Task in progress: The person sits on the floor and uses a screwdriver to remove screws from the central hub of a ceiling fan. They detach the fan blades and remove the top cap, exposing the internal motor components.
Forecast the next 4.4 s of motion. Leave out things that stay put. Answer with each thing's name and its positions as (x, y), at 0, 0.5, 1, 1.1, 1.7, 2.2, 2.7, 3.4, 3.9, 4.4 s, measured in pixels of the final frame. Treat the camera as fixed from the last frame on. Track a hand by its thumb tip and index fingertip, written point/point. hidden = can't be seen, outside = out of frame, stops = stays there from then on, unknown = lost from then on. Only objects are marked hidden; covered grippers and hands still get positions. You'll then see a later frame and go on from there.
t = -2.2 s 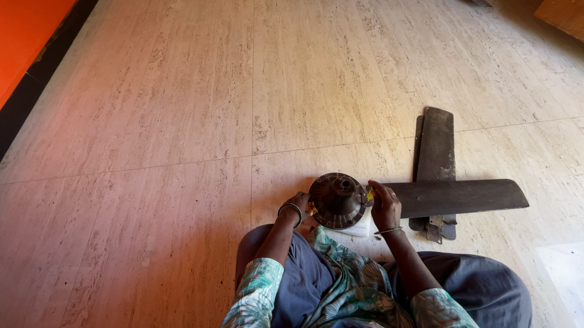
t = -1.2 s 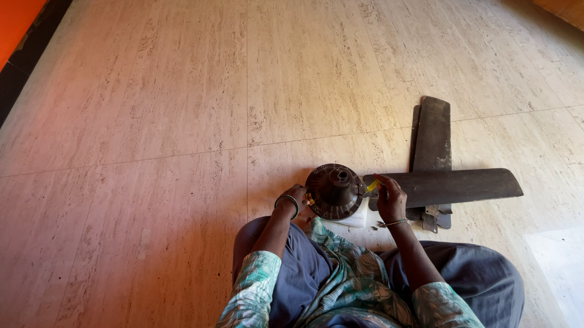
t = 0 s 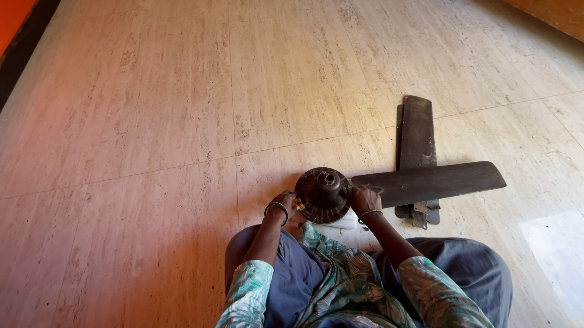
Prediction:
yellow-handled screwdriver: (374, 190) (375, 189) hidden hidden hidden (386, 209) (382, 189) (354, 178) stops
left hand: (296, 208)/(296, 193) (296, 208)/(296, 192) (300, 216)/(296, 191) (299, 222)/(293, 191) (316, 219)/(292, 189) (313, 221)/(293, 188) (314, 226)/(292, 188) stops
right hand: (349, 194)/(354, 195) (349, 198)/(352, 193) (383, 224)/(382, 224) (382, 220)/(381, 219) (376, 225)/(378, 217) (386, 215)/(384, 206) (379, 193)/(382, 183) (353, 175)/(355, 165) (350, 179)/(351, 171) (349, 175)/(352, 172)

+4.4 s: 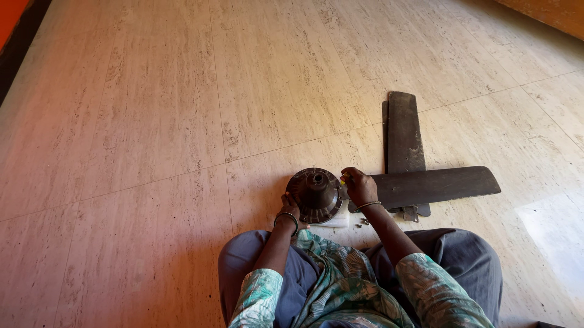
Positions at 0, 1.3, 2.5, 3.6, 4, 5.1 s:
right hand: (341, 176)/(344, 173) (340, 175)/(338, 171) (341, 179)/(351, 181) (337, 172)/(347, 172) (349, 176)/(347, 170) (352, 183)/(351, 178)

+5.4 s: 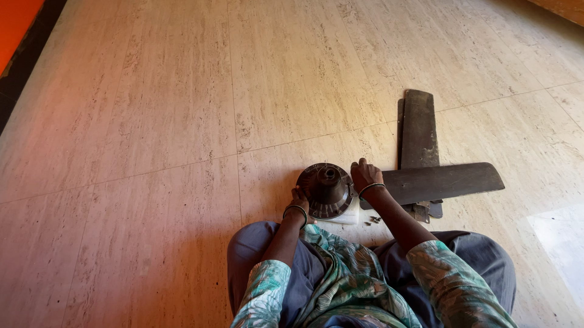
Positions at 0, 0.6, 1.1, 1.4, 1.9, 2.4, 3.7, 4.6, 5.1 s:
dark conical fan cap: (328, 183) (328, 183) (328, 183) (328, 183) (328, 185) (330, 186) (284, 163) (262, 192) (263, 189)
left hand: (317, 225)/(296, 186) (316, 224)/(296, 185) (315, 225)/(295, 186) (329, 211)/(308, 167) (336, 194)/(327, 167) (340, 195)/(329, 167) (285, 162)/(262, 152) (279, 171)/(258, 166) (347, 196)/(344, 180)

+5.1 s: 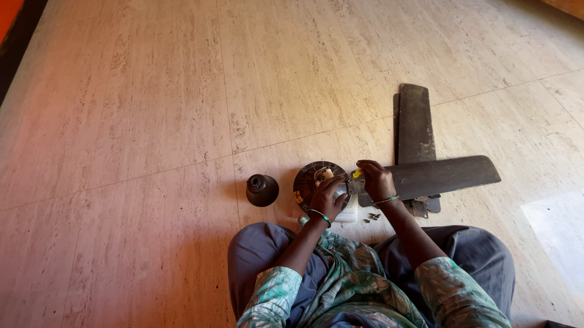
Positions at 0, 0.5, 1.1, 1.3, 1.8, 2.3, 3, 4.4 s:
left hand: (345, 194)/(343, 178) (351, 185)/(352, 165) (343, 185)/(348, 166) (340, 186)/(350, 175) (353, 180)/(352, 174) (352, 181)/(349, 175) (351, 179)/(350, 169) (348, 177)/(349, 172)

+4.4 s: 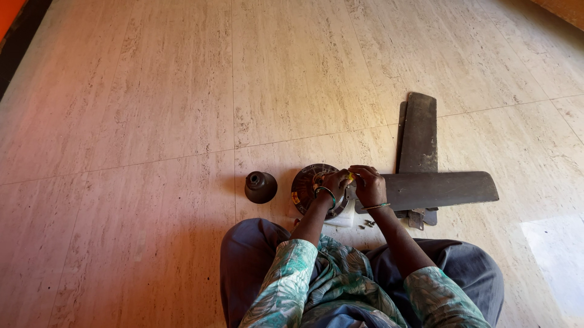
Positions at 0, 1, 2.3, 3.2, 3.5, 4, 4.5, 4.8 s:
right hand: (354, 174)/(351, 168) (353, 175)/(353, 169) (352, 175)/(351, 170) (354, 175)/(350, 166) (352, 176)/(351, 170) (358, 173)/(350, 166) (360, 184)/(358, 179) (348, 189)/(349, 185)

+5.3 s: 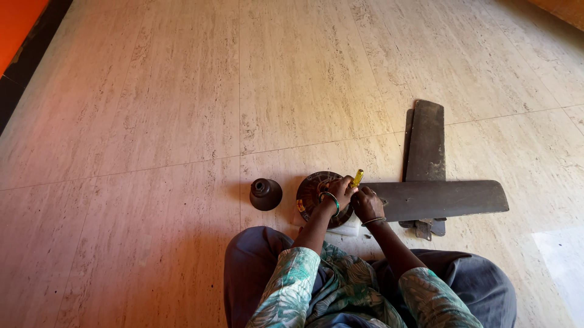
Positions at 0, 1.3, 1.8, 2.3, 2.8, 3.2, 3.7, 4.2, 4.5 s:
yellow-handled screwdriver: (357, 179) (356, 183) (341, 199) (330, 201) (331, 202) (332, 203) (346, 207) (361, 234) (366, 237)
dark brown fan blade: (434, 199) (434, 199) (434, 199) (444, 189) (449, 167) (441, 168) stops
left hand: (358, 188)/(353, 182) (356, 189)/(354, 187) (345, 205)/(348, 202) (338, 207)/(339, 203) (338, 209)/(340, 206) (336, 210)/(340, 208) (345, 214)/(345, 212) (350, 241)/(358, 233) (354, 242)/(353, 242)
right hand: (353, 197)/(355, 196) (372, 237)/(374, 238) (399, 214)/(390, 213) (402, 206)/(406, 203) (482, 199)/(481, 192) (469, 200)/(469, 195) (424, 197)/(426, 186) (376, 233)/(372, 221) (378, 241)/(373, 233)

